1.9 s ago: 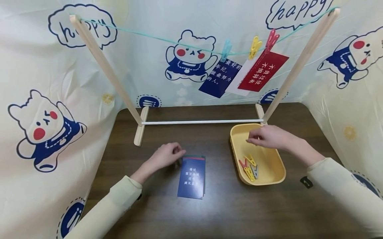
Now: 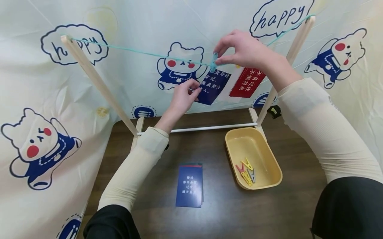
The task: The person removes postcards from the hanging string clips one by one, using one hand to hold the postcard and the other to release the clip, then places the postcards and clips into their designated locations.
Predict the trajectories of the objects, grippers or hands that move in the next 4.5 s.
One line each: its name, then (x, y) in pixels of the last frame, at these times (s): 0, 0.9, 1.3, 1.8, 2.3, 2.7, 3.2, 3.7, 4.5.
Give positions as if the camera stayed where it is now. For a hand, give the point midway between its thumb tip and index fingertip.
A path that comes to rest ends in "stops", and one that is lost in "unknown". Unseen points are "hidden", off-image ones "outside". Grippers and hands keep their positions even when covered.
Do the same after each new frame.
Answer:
dark blue postcard with white text: (212, 87) (205, 92) (201, 105) (196, 125) (191, 154) (189, 175) (190, 182) (191, 183) (191, 185)
light blue clothespin: (214, 62) (215, 56) (211, 54) (217, 83) (228, 123) (245, 147) (258, 175) stops
left hand: (195, 88) (188, 94) (184, 107) (181, 129) (177, 154) (173, 175) (173, 185) (173, 182) (188, 124)
right hand: (211, 57) (215, 50) (212, 50) (217, 81) (225, 125) (238, 146) (251, 169) (247, 164) (243, 118)

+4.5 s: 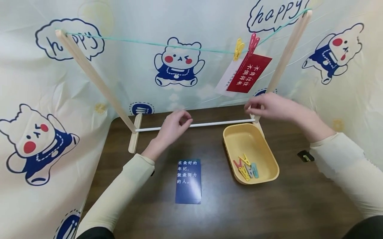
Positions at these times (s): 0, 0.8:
left hand: (186, 120) (213, 84)
right hand: (241, 113) (239, 35)

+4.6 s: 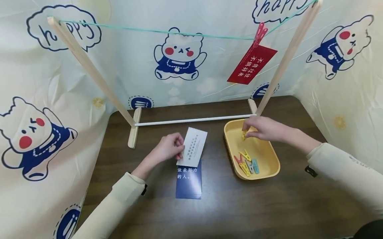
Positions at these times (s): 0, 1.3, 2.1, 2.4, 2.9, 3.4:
white postcard: (192, 147) (190, 177) stops
yellow clothespin: (245, 133) (253, 151) (256, 155) stops
left hand: (179, 147) (174, 174) (195, 137) (213, 113) (228, 80) (236, 70)
right hand: (240, 136) (246, 148) (250, 114) (263, 76) (270, 29) (255, 26)

